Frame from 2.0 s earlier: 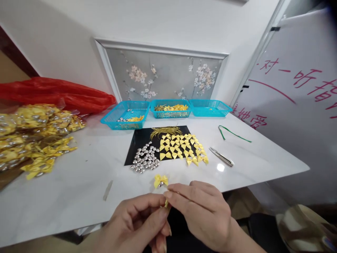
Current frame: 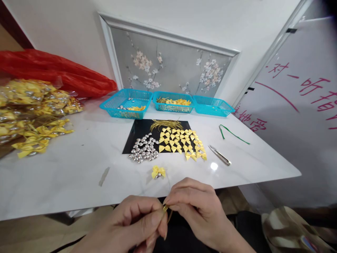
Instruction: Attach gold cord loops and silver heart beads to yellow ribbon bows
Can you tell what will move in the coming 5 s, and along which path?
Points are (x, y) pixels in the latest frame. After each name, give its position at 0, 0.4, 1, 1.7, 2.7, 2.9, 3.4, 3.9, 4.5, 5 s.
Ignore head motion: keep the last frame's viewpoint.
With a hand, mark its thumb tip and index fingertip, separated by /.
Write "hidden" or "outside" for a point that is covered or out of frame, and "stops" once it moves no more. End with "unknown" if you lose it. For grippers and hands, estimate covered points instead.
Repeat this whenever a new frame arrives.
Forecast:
yellow ribbon bow with silver heart bead: (158, 172) (158, 172) (158, 172) (158, 172) (158, 172) (158, 172) (159, 170) (160, 176) (160, 184) (159, 184)
gold cord loop: (166, 209) (166, 214) (164, 210) (167, 213) (162, 201) (158, 183) (160, 181) (164, 184) (160, 201) (160, 201)
right hand: (172, 202)/(161, 207) (170, 204)/(159, 209) (178, 202)/(163, 207) (179, 207)/(168, 212) (169, 193)/(165, 200) (174, 169)/(169, 170) (164, 169)/(162, 170) (171, 169)/(164, 165) (163, 187)/(165, 194) (164, 189)/(165, 196)

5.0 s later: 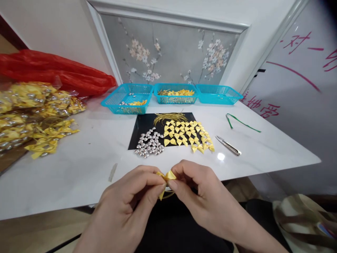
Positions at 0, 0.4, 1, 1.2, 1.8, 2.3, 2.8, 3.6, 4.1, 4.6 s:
yellow ribbon bow with silver heart bead: (166, 179) (168, 179) (168, 185) (167, 183) (166, 182) (162, 183) (160, 182) (155, 173) (158, 162) (148, 178)
gold cord loop: (167, 195) (169, 195) (171, 202) (171, 198) (168, 197) (167, 207) (165, 205) (150, 191) (139, 197) (144, 205)
left hand: (162, 183)/(167, 195) (163, 182)/(168, 190) (161, 188)/(164, 194) (157, 186)/(159, 191) (157, 190)/(165, 190) (153, 184)/(158, 190) (151, 185)/(152, 191) (149, 174)/(151, 182) (154, 164)/(154, 168) (136, 184)/(135, 186)
right hand: (171, 184)/(173, 191) (172, 182)/(175, 189) (173, 176)/(175, 189) (180, 178)/(178, 182) (177, 185)/(174, 194) (183, 216)/(157, 209) (184, 200)/(170, 208) (175, 179)/(150, 189) unknown

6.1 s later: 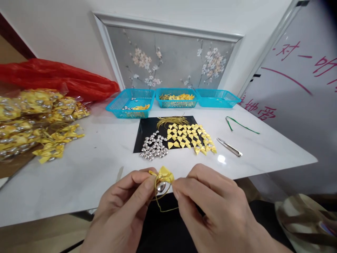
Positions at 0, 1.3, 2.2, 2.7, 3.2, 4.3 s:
yellow ribbon bow with silver heart bead: (163, 179) (163, 182) (164, 186) (164, 187) (163, 188) (164, 183)
gold cord loop: (161, 204) (157, 206) (157, 209) stops
left hand: (159, 175)/(156, 181) (159, 179)/(157, 192) (158, 183)/(158, 192) (158, 184)/(157, 193) (157, 185)/(157, 195) (156, 184)/(156, 192)
right hand: (184, 185)/(172, 195) (181, 181)/(173, 193) (179, 183)/(174, 196) (180, 185)/(173, 198) (178, 185)/(172, 199) (183, 180)/(175, 173)

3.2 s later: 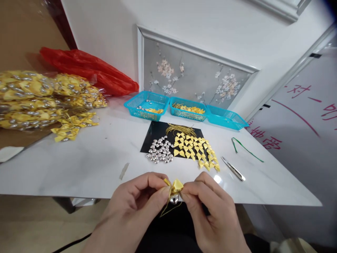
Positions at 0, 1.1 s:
right hand: (188, 190)/(181, 202) (195, 186)/(189, 178)

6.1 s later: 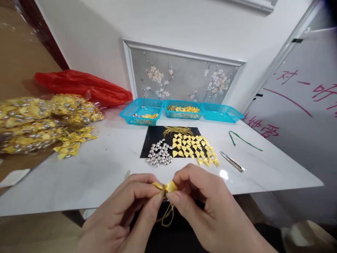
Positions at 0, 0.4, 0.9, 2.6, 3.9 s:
yellow ribbon bow with silver heart bead: (167, 188) (166, 187) (162, 184) (170, 182) (173, 184)
gold cord loop: (167, 215) (171, 214) (172, 203) (178, 206) (182, 207)
left hand: (152, 197)/(155, 203) (155, 197)/(155, 197) (151, 194)/(150, 194) (163, 191)/(161, 190) (161, 193)/(173, 188)
right hand: (168, 191)/(171, 194) (171, 183)/(174, 199) (164, 205)/(168, 199) (176, 177)/(181, 189) (180, 181)/(189, 193)

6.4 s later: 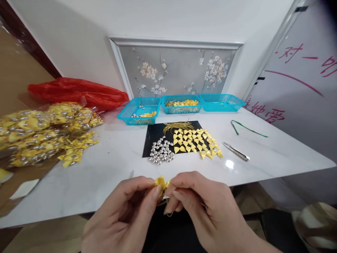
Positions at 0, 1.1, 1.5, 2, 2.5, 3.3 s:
yellow ribbon bow with silver heart bead: (163, 186) (157, 181) stops
gold cord loop: (169, 211) (165, 202) (166, 202) (168, 200) (166, 205) (165, 204)
left hand: (158, 189)/(151, 186) (152, 178)/(143, 177) (154, 178)/(145, 171) (153, 179)/(146, 172) (152, 179)/(148, 174) (153, 179)/(149, 178)
right hand: (177, 191)/(166, 196) (174, 191)/(169, 212) (174, 188)/(163, 197) (174, 188)/(167, 200) (174, 191)/(164, 203) (173, 191)/(163, 200)

